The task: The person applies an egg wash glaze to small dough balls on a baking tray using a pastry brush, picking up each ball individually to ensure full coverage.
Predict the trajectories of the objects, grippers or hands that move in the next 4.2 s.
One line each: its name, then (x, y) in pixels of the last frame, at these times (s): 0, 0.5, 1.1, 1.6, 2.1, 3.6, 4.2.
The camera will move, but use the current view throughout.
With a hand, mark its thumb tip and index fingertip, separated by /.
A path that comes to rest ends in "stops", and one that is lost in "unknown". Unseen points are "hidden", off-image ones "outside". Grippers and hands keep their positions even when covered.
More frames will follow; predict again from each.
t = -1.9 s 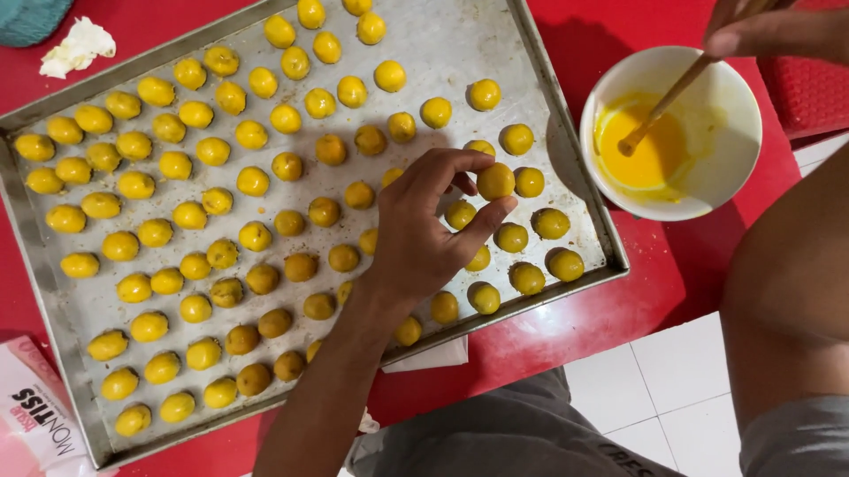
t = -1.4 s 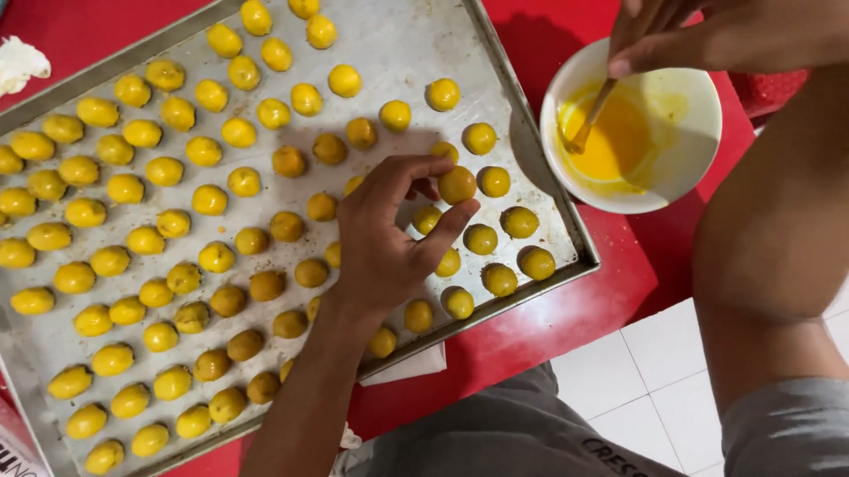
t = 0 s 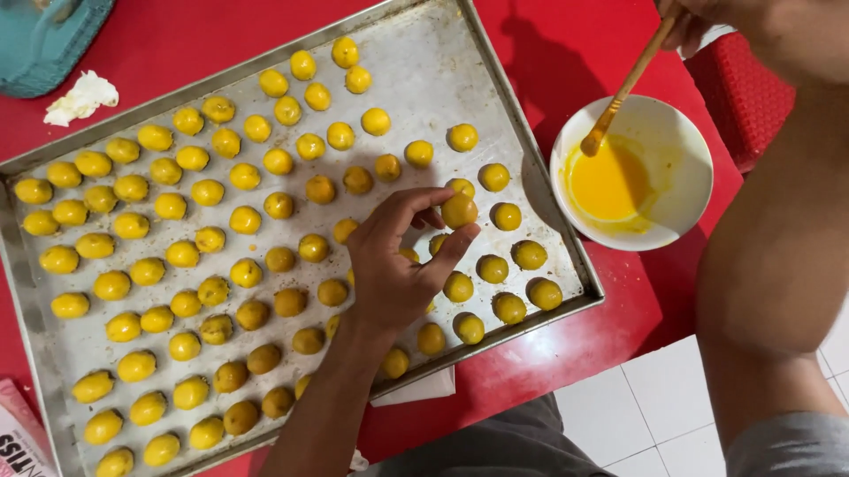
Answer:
yellow dough ball: (459, 211) (440, 211) (436, 214) (448, 210) (463, 167) (350, 146) (326, 141)
wooden-handled pastry brush: (647, 56) (647, 54) (642, 53) outside outside outside outside
left hand: (473, 227)/(450, 196) (453, 226)/(423, 189) (449, 228)/(417, 204) (461, 228)/(428, 195) (482, 200)/(434, 138) (374, 176)/(324, 113) (350, 176)/(302, 111)
right hand: outside/(666, 18) outside/(660, 21) outside/(646, 15) outside outside outside outside

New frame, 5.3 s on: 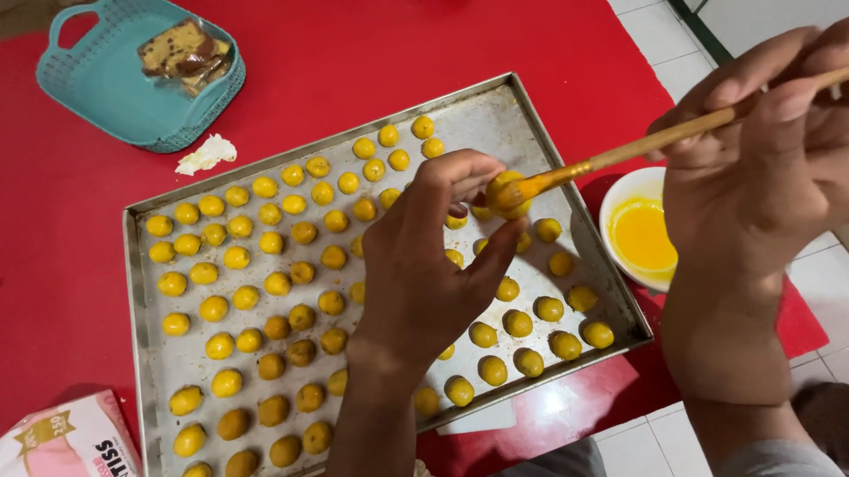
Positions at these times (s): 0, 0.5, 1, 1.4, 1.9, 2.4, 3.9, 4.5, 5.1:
yellow dough ball: (508, 195) (474, 183) (503, 193) (476, 185) (501, 196) (495, 197) (497, 200) (514, 208) (499, 199)
wooden-handled pastry brush: (690, 129) (683, 130) (671, 141) (675, 135) (678, 143) (676, 138) (679, 138) (664, 156) (676, 141)
left hand: (524, 216)/(489, 168) (489, 202)/(443, 156) (509, 209)/(492, 167) (483, 197)/(455, 161) (502, 220)/(497, 171) (497, 219)/(491, 179) (495, 224)/(495, 177) (507, 229)/(511, 167) (499, 215)/(483, 167)
right hand: (801, 71)/(769, 76) (819, 73)/(766, 76) (805, 86)/(757, 90) (812, 90)/(752, 89) (802, 126)/(747, 119) (814, 97)/(754, 95) (812, 95)/(754, 94) (734, 123)/(752, 100) (788, 92)/(744, 98)

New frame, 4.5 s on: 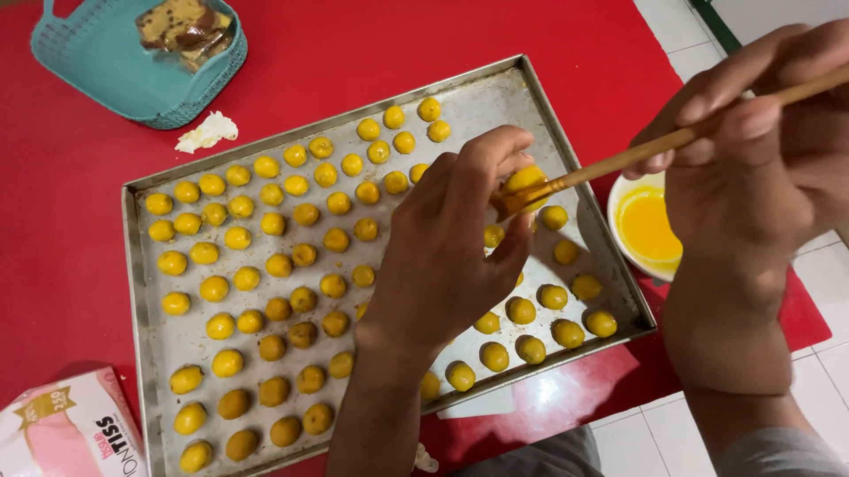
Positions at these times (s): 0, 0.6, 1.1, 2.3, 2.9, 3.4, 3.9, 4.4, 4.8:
yellow dough ball: (525, 187) (511, 177) (516, 179) (504, 174) (507, 168) (532, 172) (537, 170) (519, 168) (524, 174)
wooden-handled pastry brush: (683, 136) (695, 123) (706, 135) (694, 126) (719, 123) (771, 110) (740, 105) (712, 127) (692, 149)
left hand: (517, 210)/(525, 143) (510, 193)/(497, 141) (516, 201)/(507, 141) (514, 194)/(488, 135) (524, 190)/(489, 140) (552, 196)/(506, 160) (556, 193)/(513, 159) (540, 196)/(492, 163) (553, 203)/(498, 141)
right hand: (760, 101)/(780, 78) (819, 70)/(769, 78) (840, 100)/(770, 100) (847, 97)/(781, 93) (844, 77)/(831, 64) outside (848, 69)/outside outside/(793, 72) (828, 119)/(760, 119)

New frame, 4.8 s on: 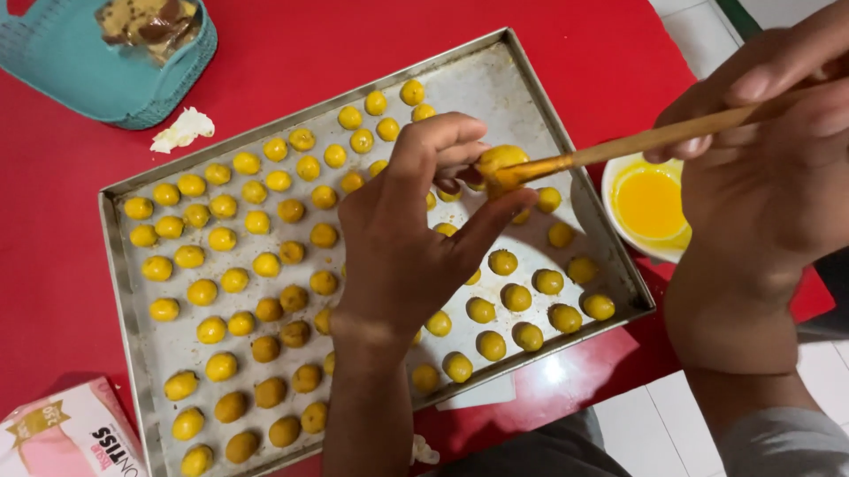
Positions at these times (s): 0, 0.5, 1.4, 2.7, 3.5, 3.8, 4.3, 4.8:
yellow dough ball: (503, 168) (477, 178) (493, 158) (513, 167) (491, 167) (485, 166) (487, 172) (467, 170)
wooden-handled pastry brush: (683, 130) (702, 122) (728, 107) (685, 143) (704, 127) (710, 125) (716, 120) (714, 134)
left hand: (534, 198)/(473, 134) (508, 202)/(458, 154) (494, 188)/(473, 135) (537, 196)/(486, 135) (517, 193)/(464, 132) (511, 197)/(452, 139) (501, 198)/(454, 149) (485, 191)/(423, 146)
right hand: (831, 92)/(756, 94) outside/(803, 75) outside/(803, 67) (812, 122)/(786, 104) (839, 98)/(793, 97) (832, 92)/(783, 99) (841, 78)/(790, 96) (716, 107)/(727, 115)

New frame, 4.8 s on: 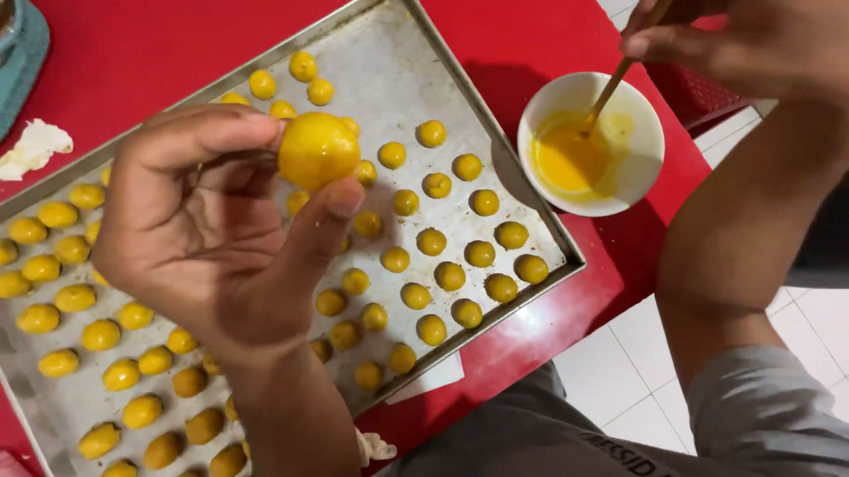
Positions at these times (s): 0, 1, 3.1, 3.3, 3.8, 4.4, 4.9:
yellow dough ball: (318, 151) (226, 129) (170, 145) (161, 150) (158, 144) (195, 142) (173, 152)
wooden-handled pastry brush: (626, 64) (596, 58) outside outside outside (543, 10) (533, 17)
left hand: (346, 175)/(251, 129) (272, 157)/(147, 120) (227, 204)/(119, 121) (217, 204)/(115, 125) (178, 200)/(117, 123) (257, 178)/(152, 126) (237, 189)/(126, 130)
right hand: (624, 32)/(637, 40) (582, 72)/(600, 39) outside outside outside outside (694, 6)/outside

